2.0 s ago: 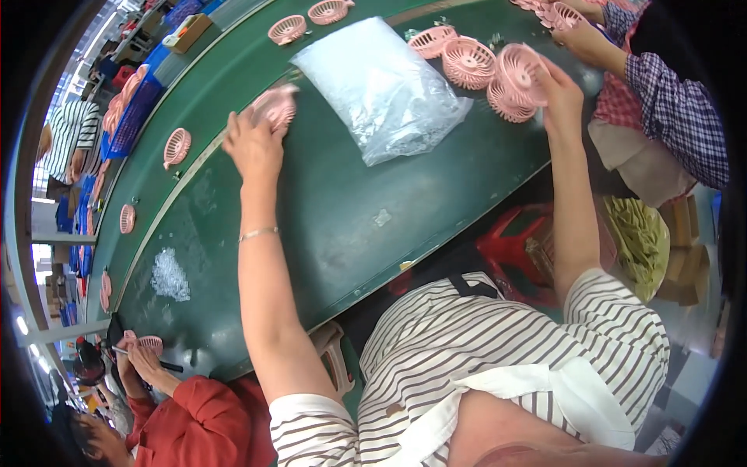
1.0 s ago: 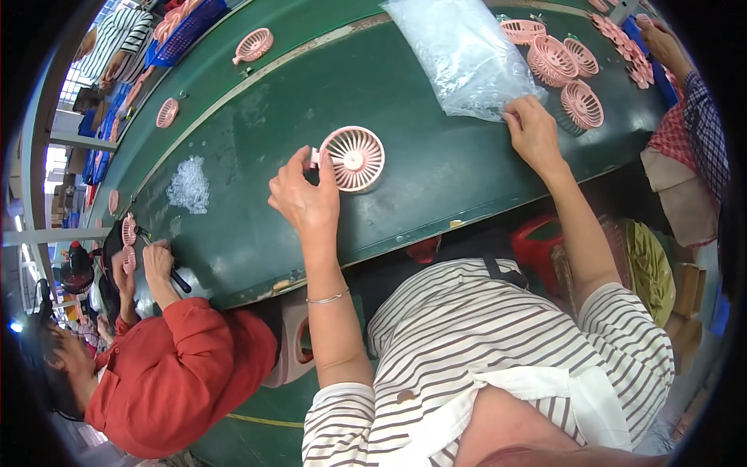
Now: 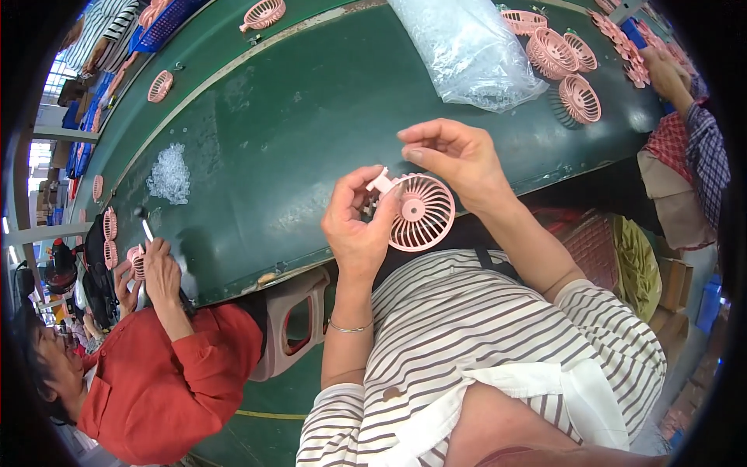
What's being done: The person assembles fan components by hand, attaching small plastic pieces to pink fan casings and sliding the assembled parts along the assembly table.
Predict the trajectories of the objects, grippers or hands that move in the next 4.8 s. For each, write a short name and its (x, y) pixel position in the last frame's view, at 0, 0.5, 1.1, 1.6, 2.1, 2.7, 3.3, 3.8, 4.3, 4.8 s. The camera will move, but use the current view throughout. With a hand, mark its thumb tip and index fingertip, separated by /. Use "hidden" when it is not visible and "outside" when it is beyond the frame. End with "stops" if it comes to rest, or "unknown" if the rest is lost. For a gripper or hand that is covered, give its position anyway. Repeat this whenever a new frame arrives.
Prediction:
pink fan casing: (416, 211) (416, 216) (415, 220) (415, 214) (427, 220) (564, 150) hidden hidden hidden hidden
pink fan casing: hidden hidden hidden hidden (363, 61) (363, 61) (374, 159) (379, 185) (433, 205) (423, 211)
left hand: (396, 189)/(375, 168) (404, 191)/(379, 179) (399, 192)/(379, 179) (396, 188)/(375, 171) (411, 192)/(394, 180) (340, 95)/(344, 75) (345, 138)/(341, 132) (358, 162)/(357, 143) (407, 187)/(399, 160) (409, 189)/(389, 175)
right hand: (412, 151)/(402, 135) (400, 161)/(394, 144) (398, 169)/(394, 152) (416, 190)/(400, 167) (418, 200)/(405, 182) (582, 121)/(578, 113) (593, 49)/(596, 47) (515, 113)/(514, 109) (417, 159)/(413, 148) (414, 166)/(408, 156)

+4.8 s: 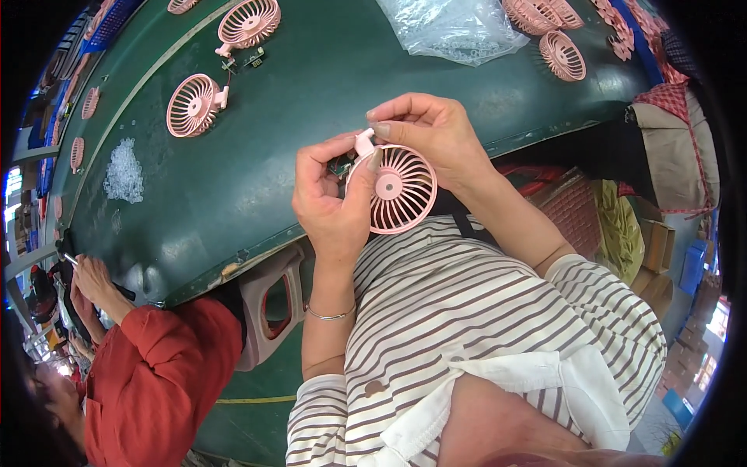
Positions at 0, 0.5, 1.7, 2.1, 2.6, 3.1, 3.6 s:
pink fan casing: (392, 188) (388, 192) (581, 16) (575, 5) outside stops
pink fan casing: (249, 22) (249, 22) (246, 18) (293, 31) (387, 171) (389, 186) (389, 185)
left hand: (374, 156)/(349, 140) (373, 158)/(351, 148) (226, 35)/(199, 55) (261, 19)/(251, 6) (351, 144)/(339, 116) (366, 157)/(351, 131) (367, 158)/(347, 139)
right hand: (379, 128)/(371, 117) (385, 138)/(371, 133) (599, 18)/(597, 6) outside (477, 61)/(482, 60) (414, 104)/(412, 102) (372, 126)/(369, 124)

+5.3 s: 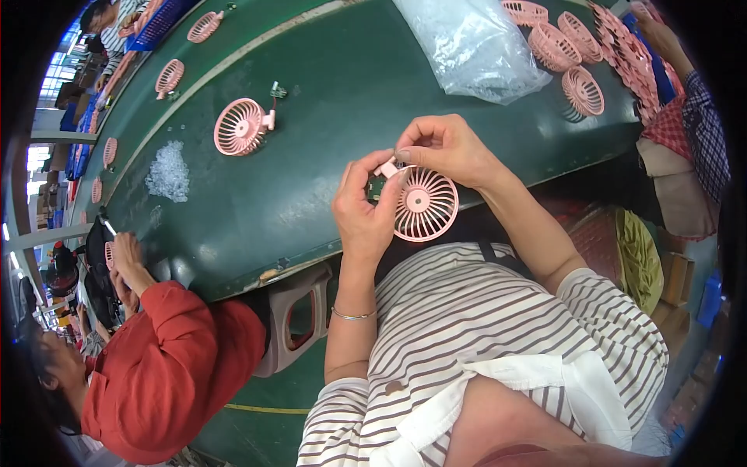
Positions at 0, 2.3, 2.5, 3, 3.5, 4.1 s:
pink fan casing: (419, 203) (534, 153) (594, 97) (586, 76) stops
pink fan casing: (240, 126) (240, 126) (258, 121) (267, 169) (359, 217) (394, 215)
left hand: (398, 175)/(385, 154) (265, 139)/(254, 122) (255, 124)/(277, 105) (247, 152)/(237, 141) (325, 196)/(313, 176) (372, 194)/(354, 175)
right hand: (400, 156)/(401, 153) (540, 112)/(529, 106) (608, 81)/(601, 78) (632, 75)/(631, 78) (402, 150)/(398, 135) (383, 156)/(379, 156)

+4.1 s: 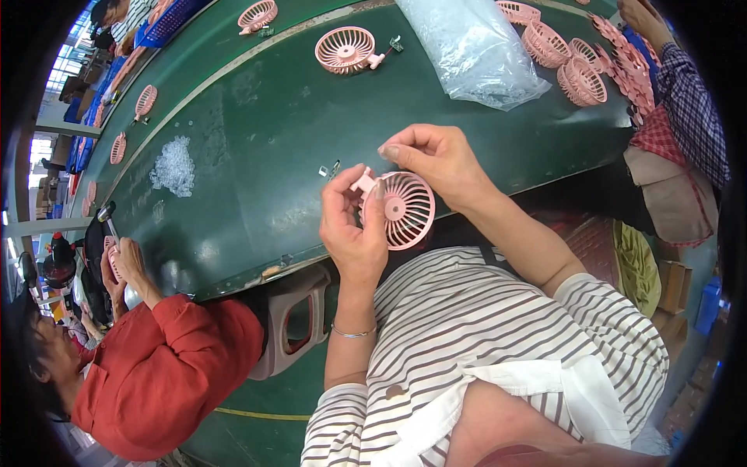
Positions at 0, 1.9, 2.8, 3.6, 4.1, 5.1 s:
pink fan casing: (345, 49) (318, 104) (395, 179) (398, 188) (400, 188) (410, 192)
left hand: (377, 188)/(360, 169) (319, 76)/(316, 75) (364, 154)/(353, 135) (372, 164)/(363, 147) (379, 160)/(376, 139) (392, 165)/(374, 143)
right hand: (389, 151)/(385, 152) (593, 42)/(591, 36) (502, 107)/(506, 103) (426, 119)/(424, 112) (418, 127)/(422, 120) (404, 141)/(406, 133)

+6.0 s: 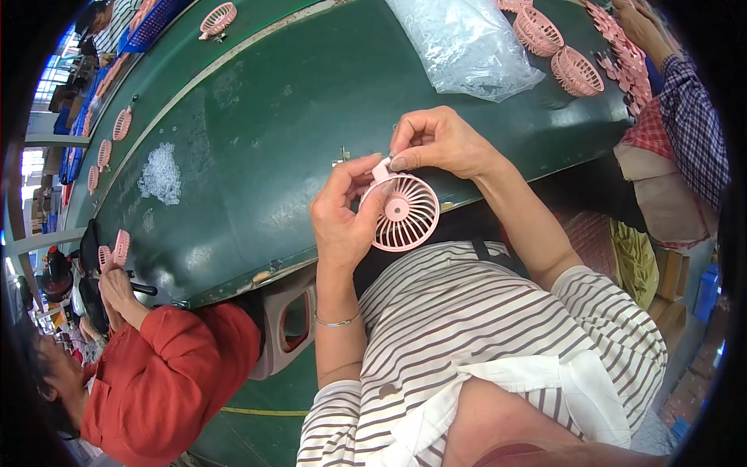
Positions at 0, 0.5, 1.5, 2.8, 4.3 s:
pink fan casing: (399, 211) (399, 211) (399, 208) (565, 96) (566, 91)
right hand: (395, 167)/(399, 157) (399, 165)/(399, 159) (402, 170)/(391, 152) (579, 84)/(585, 83) (424, 127)/(424, 121)

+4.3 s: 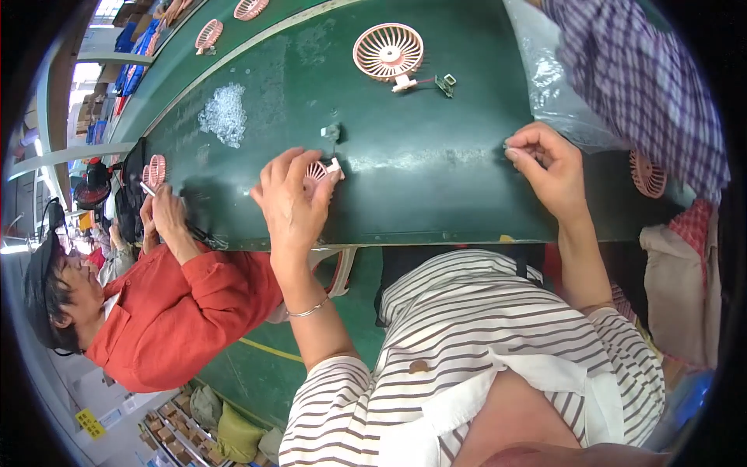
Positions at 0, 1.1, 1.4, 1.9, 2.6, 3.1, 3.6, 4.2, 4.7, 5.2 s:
pink fan casing: (308, 183) (454, 219) (453, 216) (461, 220) (670, 120) (651, 95) stops
pink fan casing: (389, 51) (389, 51) (389, 51) (389, 51) (363, 56) (386, 137) (397, 146) (457, 228) (466, 229) (471, 234)
left hand: (332, 177)/(318, 157) (434, 192)/(436, 164) (429, 190)/(431, 162) (440, 191)/(445, 162) (368, 69)/(387, 51) (384, 137)/(364, 138) (372, 130)/(353, 117) (442, 191)/(436, 157) (456, 194)/(449, 162) (466, 202)/(461, 172)
right hand: (509, 151)/(511, 145) (469, 169)/(467, 160) (465, 180)/(457, 164) (476, 192)/(467, 160) (689, 124)/(684, 118) (611, 138)/(611, 132) (579, 121)/(582, 120) (575, 149)/(579, 148) (543, 173)/(543, 158) (543, 166)/(543, 158)

